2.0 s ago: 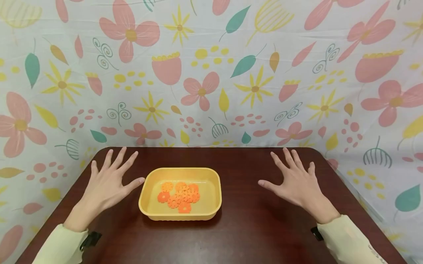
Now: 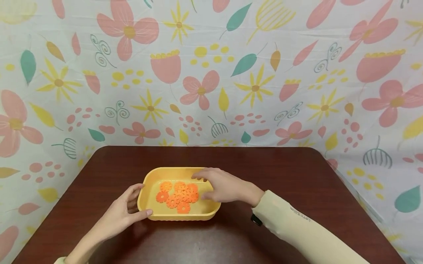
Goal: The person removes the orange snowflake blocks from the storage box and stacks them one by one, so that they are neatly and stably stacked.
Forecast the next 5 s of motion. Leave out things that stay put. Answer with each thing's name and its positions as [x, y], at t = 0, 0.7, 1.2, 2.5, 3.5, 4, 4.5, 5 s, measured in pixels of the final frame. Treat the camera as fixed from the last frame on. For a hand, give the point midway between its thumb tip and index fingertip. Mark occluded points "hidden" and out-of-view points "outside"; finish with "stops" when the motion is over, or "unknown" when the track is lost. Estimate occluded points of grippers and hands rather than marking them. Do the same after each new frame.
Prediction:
orange snowflake block: [190, 197] [190, 197] [191, 196] [190, 199] [192, 191] [203, 182] [213, 177] [233, 174]
right hand: [203, 188] [199, 196] [200, 197] [198, 201] [200, 192] [209, 183] [221, 178] [242, 174]

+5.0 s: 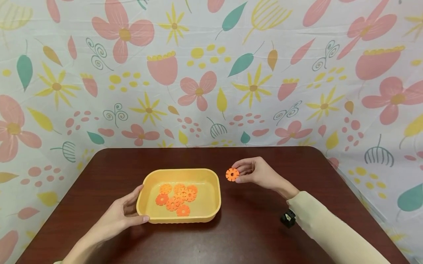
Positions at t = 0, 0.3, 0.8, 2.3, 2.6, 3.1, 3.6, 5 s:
orange snowflake block: [232, 175] [241, 177] [247, 183] [248, 187] [248, 187] [248, 187] [249, 187] hidden
right hand: [241, 175] [250, 177] [255, 182] [256, 186] [256, 187] [257, 188] [256, 185] [205, 189]

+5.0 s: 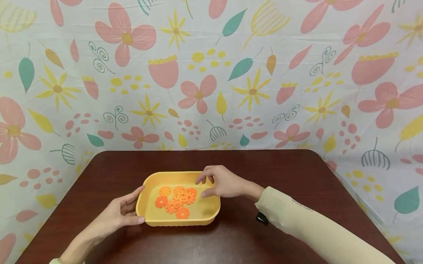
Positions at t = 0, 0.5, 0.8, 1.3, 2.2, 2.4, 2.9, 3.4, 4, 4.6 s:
orange snowflake block: [182, 213] [182, 213] [182, 213] [182, 213] [183, 212] [183, 212] [185, 211] [185, 210] [184, 204] [191, 195]
right hand: [205, 191] [190, 201] [188, 209] [190, 212] [192, 212] [191, 212] [193, 211] [192, 212] [192, 206] [199, 196]

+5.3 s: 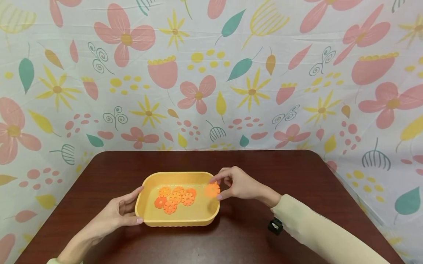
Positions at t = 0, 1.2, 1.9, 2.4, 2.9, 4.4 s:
orange snowflake block: [212, 190] [247, 188] stops
right hand: [220, 192] [253, 189] stops

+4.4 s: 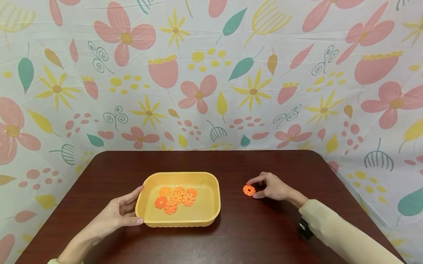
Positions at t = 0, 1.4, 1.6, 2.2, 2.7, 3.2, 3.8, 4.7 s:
right hand: [257, 191] [241, 188] [234, 189] [212, 195] [202, 199] [197, 200] [195, 200] [194, 204]

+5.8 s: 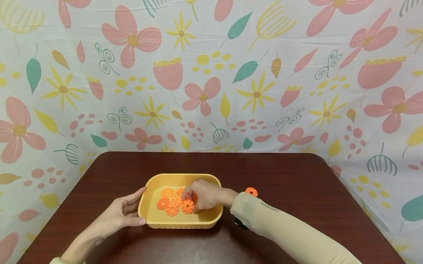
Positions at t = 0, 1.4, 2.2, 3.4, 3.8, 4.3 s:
orange snowflake block: [188, 206] [200, 192] [217, 188] [246, 188] [253, 190] [254, 191]
right hand: [196, 208] [207, 193] [225, 189] [253, 190] [260, 191] [261, 193]

